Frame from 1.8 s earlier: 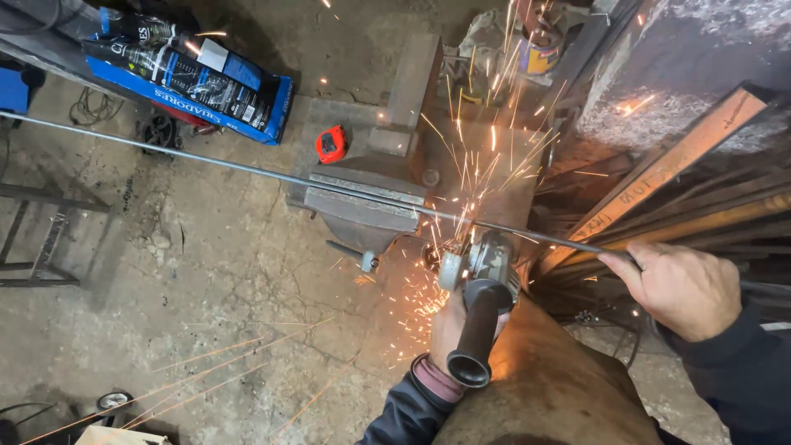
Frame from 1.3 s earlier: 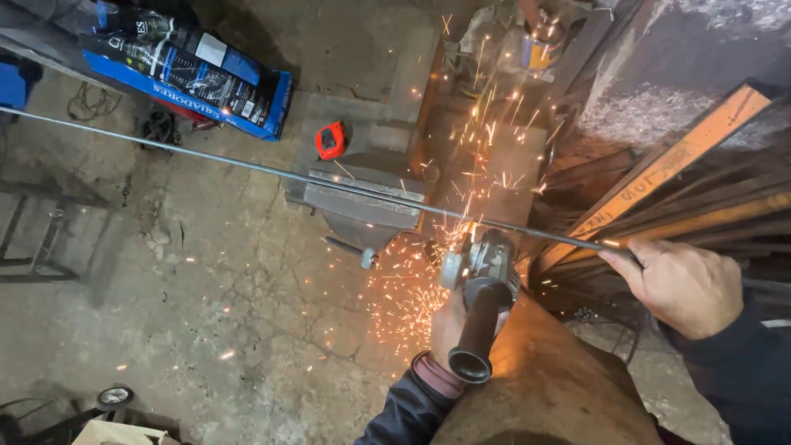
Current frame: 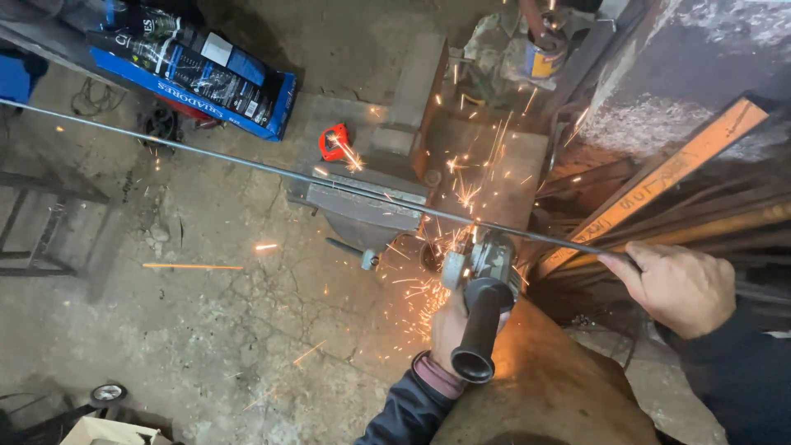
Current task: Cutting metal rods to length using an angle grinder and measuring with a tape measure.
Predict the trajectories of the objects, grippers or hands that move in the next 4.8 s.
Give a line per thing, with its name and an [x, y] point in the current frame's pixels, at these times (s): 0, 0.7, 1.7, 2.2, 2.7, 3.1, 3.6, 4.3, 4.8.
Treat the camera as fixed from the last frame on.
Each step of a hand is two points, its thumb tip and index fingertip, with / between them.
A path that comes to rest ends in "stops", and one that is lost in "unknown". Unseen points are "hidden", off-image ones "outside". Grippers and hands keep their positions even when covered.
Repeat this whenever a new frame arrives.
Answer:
orange and black angle grinder: [482, 292] [478, 292] [453, 365] [505, 286] [535, 180] [517, 179] [534, 193] [534, 193] hidden
short steel rod piece: [599, 252] [607, 253] [613, 279] [672, 279] [722, 268] [691, 336] outside [542, 383] [548, 333]
left hand: [507, 315]/[479, 288] [499, 319]/[476, 294] [452, 369]/[456, 345] [517, 311]/[495, 274] [536, 190]/[535, 183] [519, 218]/[498, 196] [441, 356]/[443, 338] [548, 390]/[547, 382] [547, 333]/[547, 329]
right hand: [604, 259]/[636, 257] [608, 261]/[641, 262] [634, 307]/[632, 312] [682, 320]/[673, 320] [702, 299]/[694, 304] [650, 325]/[653, 327] [627, 427]/[636, 427] [542, 391]/[552, 392] [589, 350]/[604, 327]

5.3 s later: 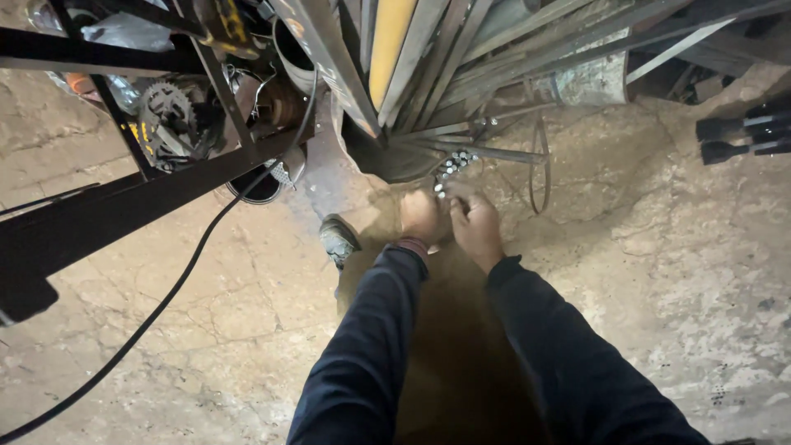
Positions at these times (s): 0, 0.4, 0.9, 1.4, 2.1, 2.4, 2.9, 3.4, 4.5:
bundle of short steel rods: [455, 164] [437, 196] [432, 195] [431, 194] [428, 198] [434, 202] [428, 200] stops
left hand: [452, 198]/[437, 190] [447, 192]/[437, 183] [443, 190]/[436, 176] [437, 189]/[432, 176] [434, 193]/[433, 173] [443, 203]/[438, 178] [431, 202]/[431, 181] stops
right hand: [455, 199]/[452, 183] [459, 195]/[460, 175] [451, 190]/[453, 157] [475, 178]/[484, 163] [452, 183]/[456, 169] [444, 200]/[442, 185] [462, 184]/[465, 148] [454, 195]/[444, 157] [451, 202]/[440, 177]

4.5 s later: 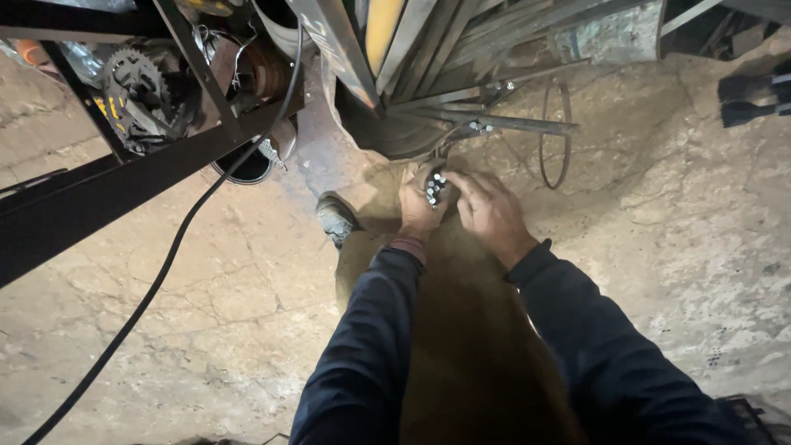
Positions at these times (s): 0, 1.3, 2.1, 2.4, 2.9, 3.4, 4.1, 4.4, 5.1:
bundle of short steel rods: [435, 187] [436, 181] [434, 180] [437, 185] [441, 184] [444, 186] [463, 191] [492, 218] [503, 216]
left hand: [444, 184]/[441, 161] [456, 180]/[446, 161] [451, 176]/[444, 159] [454, 180]/[447, 166] [456, 182]/[450, 168] [458, 185]/[455, 169] [478, 190]/[477, 169] [502, 231]/[503, 202] [521, 219]/[517, 198]
right hand: [465, 191]/[454, 163] [477, 197]/[465, 169] [499, 131]/[524, 114] [501, 135]/[508, 124] [509, 115]/[521, 96] [500, 144]/[504, 139] [488, 159]/[472, 133] [475, 111]/[467, 96] [473, 102]/[474, 91]

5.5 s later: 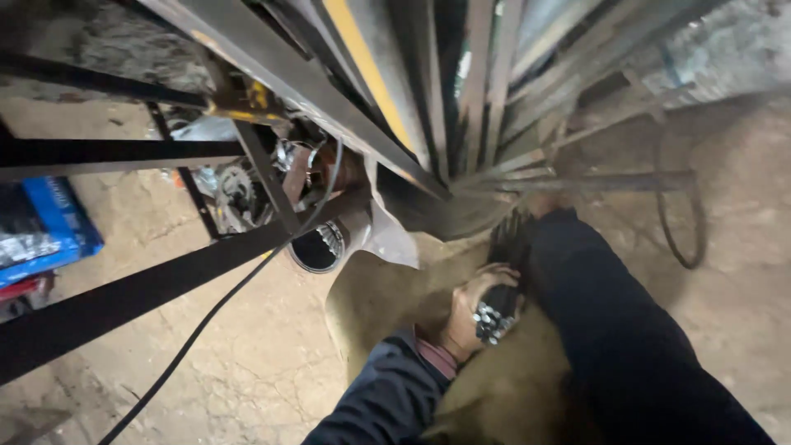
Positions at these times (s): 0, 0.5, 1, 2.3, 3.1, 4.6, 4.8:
bundle of short steel rods: [499, 297] [491, 265] [489, 251] [480, 285] [495, 268] [517, 239] [503, 239]
long thin metal rod: hidden [603, 143] [630, 213] hidden hidden hidden hidden
left hand: [521, 302]/[515, 285] [500, 295]/[502, 272] [498, 280]/[495, 262] [485, 318]/[488, 290] [512, 283]/[506, 262] [528, 280]/[511, 254] [514, 269]/[501, 254]
right hand: [528, 173]/[533, 166] [580, 146]/[561, 159] [607, 238]/[603, 232] [512, 199]/[527, 187] [587, 252]/[551, 224] [529, 245]/[521, 228] [503, 248]/[500, 236]

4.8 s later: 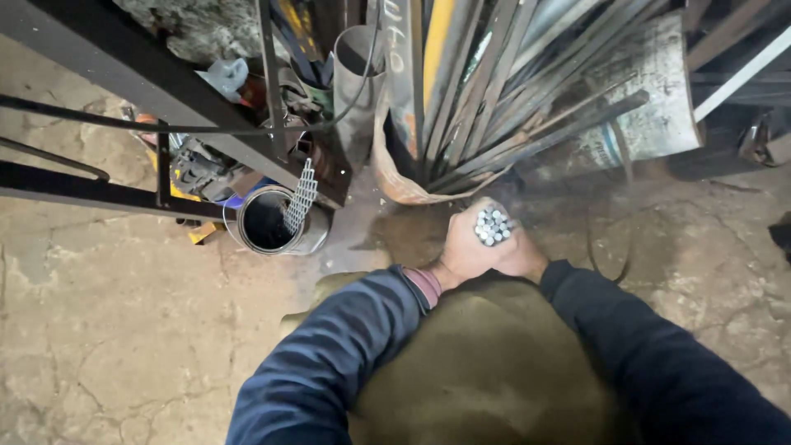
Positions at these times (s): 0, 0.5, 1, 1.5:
bundle of short steel rods: [493, 227] [515, 201] [506, 187] [503, 181]
left hand: [517, 234]/[504, 220] [539, 214]/[522, 189] [510, 215]/[476, 211] [491, 206]/[463, 205]
right hand: [481, 253]/[479, 241] [493, 220]/[498, 207] [481, 201]/[503, 181] [478, 203]/[520, 152]

